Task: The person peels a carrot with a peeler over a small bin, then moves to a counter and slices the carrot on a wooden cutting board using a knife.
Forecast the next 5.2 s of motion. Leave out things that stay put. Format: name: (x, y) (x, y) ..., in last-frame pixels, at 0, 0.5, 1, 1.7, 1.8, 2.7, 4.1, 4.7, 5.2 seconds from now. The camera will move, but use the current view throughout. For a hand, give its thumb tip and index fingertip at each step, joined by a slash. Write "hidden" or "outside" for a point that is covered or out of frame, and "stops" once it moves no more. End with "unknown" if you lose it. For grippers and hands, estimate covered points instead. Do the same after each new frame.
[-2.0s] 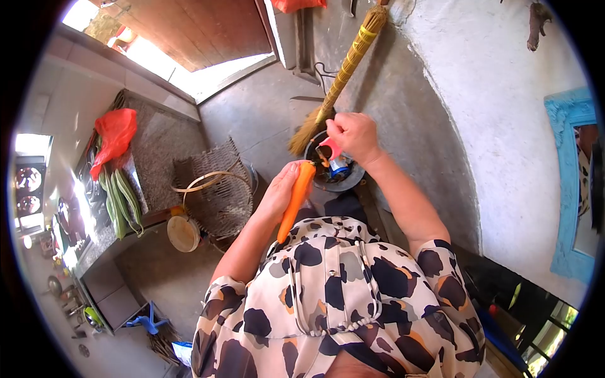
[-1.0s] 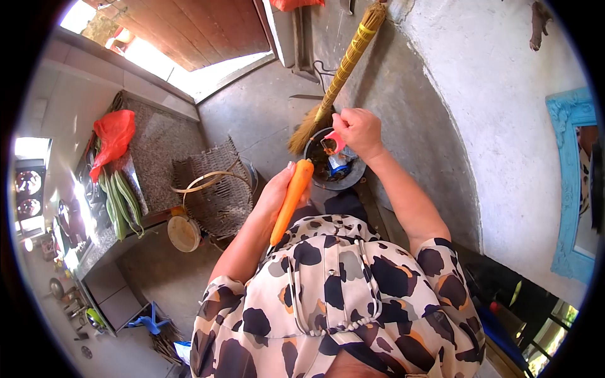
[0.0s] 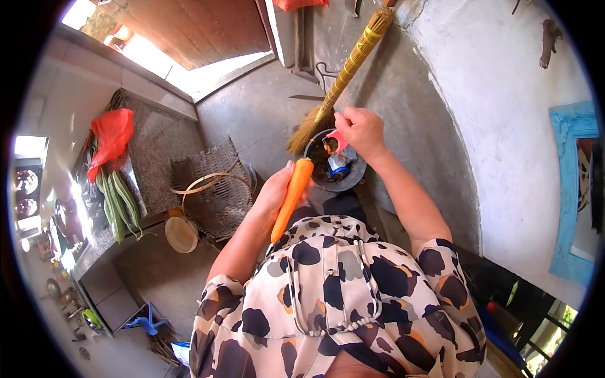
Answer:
orange carrot: (292, 198) (289, 206) (291, 220) (316, 256) (310, 271) outside outside outside outside
pink vegetable peeler: (337, 140) (328, 146) (351, 149) (364, 154) (365, 152) (304, 362) outside outside outside
left hand: (289, 160)/(306, 174) (287, 169)/(302, 178) (285, 197)/(308, 197) (286, 241)/(307, 232) (276, 260)/(295, 251) outside outside outside outside
right hand: (338, 115)/(348, 124) (325, 124)/(339, 132) (334, 134)/(344, 143) (362, 160)/(362, 165) (358, 156)/(360, 155) (306, 376)/(305, 375) outside outside outside

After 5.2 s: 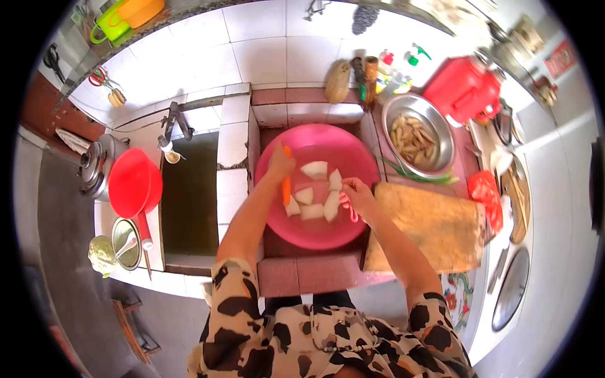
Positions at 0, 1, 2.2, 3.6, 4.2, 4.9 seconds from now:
orange carrot: (286, 180) hidden (277, 185) (386, 243) (382, 247) (385, 247)
pink vegetable peeler: (349, 205) hidden (407, 28) stops
steel cleaver knife: (498, 268) hidden hidden (451, 234) (440, 236) (436, 225)
left hand: (291, 157)/(278, 141) (292, 182)/(288, 169) (304, 185)/(295, 176) (421, 237)/(422, 229) (414, 240)/(415, 235) (418, 243)/(419, 235)
right hand: (343, 186)/(341, 186) (420, 35)/(421, 34) (469, 267)/(469, 265) (456, 262)/(452, 247) (449, 267)/(442, 254) (445, 252)/(439, 241)

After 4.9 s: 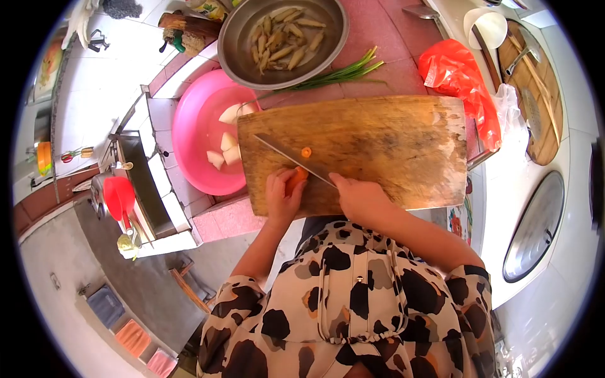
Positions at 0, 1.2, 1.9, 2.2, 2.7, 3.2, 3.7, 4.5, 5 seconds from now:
orange carrot: (294, 180) (297, 190) (294, 194) (294, 194) (294, 194) (294, 194) (294, 194) (221, 146) (233, 148)
steel cleaver knife: (297, 161) (313, 175) (184, 226) (192, 151) (210, 132) (206, 133) (282, 144) (340, 144) (343, 144)
left hand: (302, 181)/(294, 172) (282, 240)/(282, 235) (262, 366)/(266, 365) (247, 303)/(249, 303) (237, 282)/(240, 280) (228, 272)/(231, 271) (224, 236)/(224, 231) (214, 138)/(213, 139) (227, 157)/(221, 141)
right hand: (344, 195)/(337, 176) (364, 208)/(347, 192) (226, 248)/(227, 247) (207, 166)/(206, 167) (217, 147)/(221, 144) (216, 156)/(216, 150) (297, 167)/(300, 174) (371, 182)/(373, 176) (368, 181)/(370, 167)

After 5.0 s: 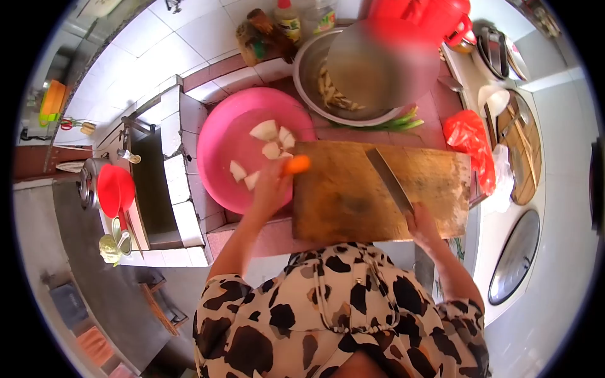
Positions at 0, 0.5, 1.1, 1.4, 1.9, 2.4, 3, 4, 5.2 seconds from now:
orange carrot: (288, 168) (356, 194) (355, 193) (355, 196) (355, 198) (354, 201) (351, 201) (350, 203) (357, 205)
steel cleaver knife: (390, 181) (396, 193) (391, 206) (390, 208) (385, 203) (378, 200) (383, 209) (372, 205) (392, 187)
left hand: (288, 175)/(287, 159) (379, 214)/(384, 203) (384, 206)/(386, 196) (382, 209)/(385, 200) (381, 210)/(386, 203) (382, 215)/(384, 208) (381, 213)/(384, 207) (380, 216)/(384, 208) (369, 211)/(376, 201)
right hand: (409, 213)/(409, 202) (421, 219)/(414, 204) (424, 238)/(415, 219) (428, 241)/(420, 222) (423, 227)/(412, 211) (413, 227)/(403, 210) (420, 234)/(411, 216) (412, 232)/(400, 216) (418, 217)/(410, 205)

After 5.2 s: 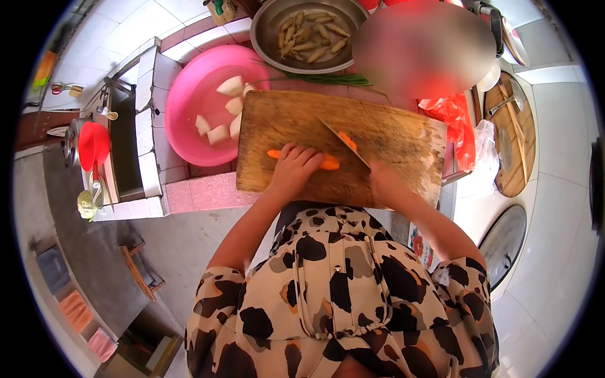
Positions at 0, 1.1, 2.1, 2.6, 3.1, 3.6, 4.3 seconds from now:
orange carrot: (304, 159) (304, 146) (308, 152) (301, 153) (298, 154) (298, 155) (315, 148)
steel cleaver knife: (344, 143) (324, 146) (330, 145) (328, 159) (321, 159) (309, 152) (341, 155)
left hand: (313, 165)/(320, 154) (327, 160)/(331, 154) (325, 168)/(327, 162) (324, 168)/(328, 162) (323, 171)/(326, 164) (321, 174)/(328, 165) (324, 164)/(329, 154)
right hand: (372, 180)/(365, 165) (364, 180)/(357, 164) (368, 181)/(357, 164) (366, 191)/(356, 172) (363, 189)/(355, 174) (355, 187)/(347, 174) (382, 190)/(372, 174)

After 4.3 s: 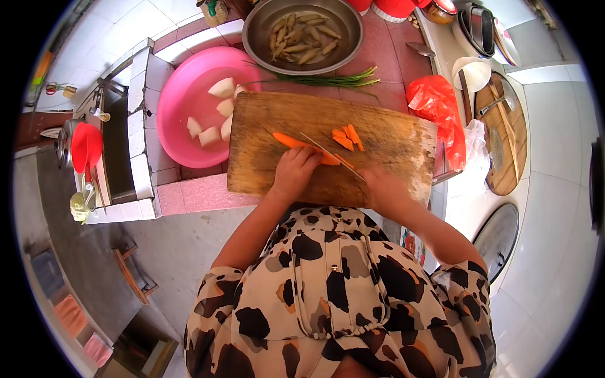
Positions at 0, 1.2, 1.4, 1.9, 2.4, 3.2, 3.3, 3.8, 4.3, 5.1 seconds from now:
orange carrot: (305, 148) (297, 151) (302, 153) (295, 152) (293, 153) (292, 156) (291, 157) (297, 161) (294, 160) (293, 165)
steel cleaver knife: (331, 155) (311, 145) (321, 147) (320, 153) (310, 151) (309, 154) (300, 149) (316, 148) (314, 158) (308, 159)
left hand: (315, 165)/(319, 155) (317, 164)/(318, 159) (314, 167)/(315, 161) (314, 167)/(317, 161) (313, 169)/(317, 163) (313, 172)/(317, 166) (311, 174)/(315, 167) (309, 176)/(314, 169) (309, 178)/(313, 171) (303, 177)/(308, 171)
right hand: (372, 190)/(362, 174) (350, 178)/(344, 165) (354, 181)/(347, 168) (354, 186)/(348, 174) (345, 183)/(340, 171) (344, 186)/(337, 174) (339, 181)/(333, 168) (347, 183)/(340, 170) (347, 192)/(339, 177) (344, 192)/(339, 184)

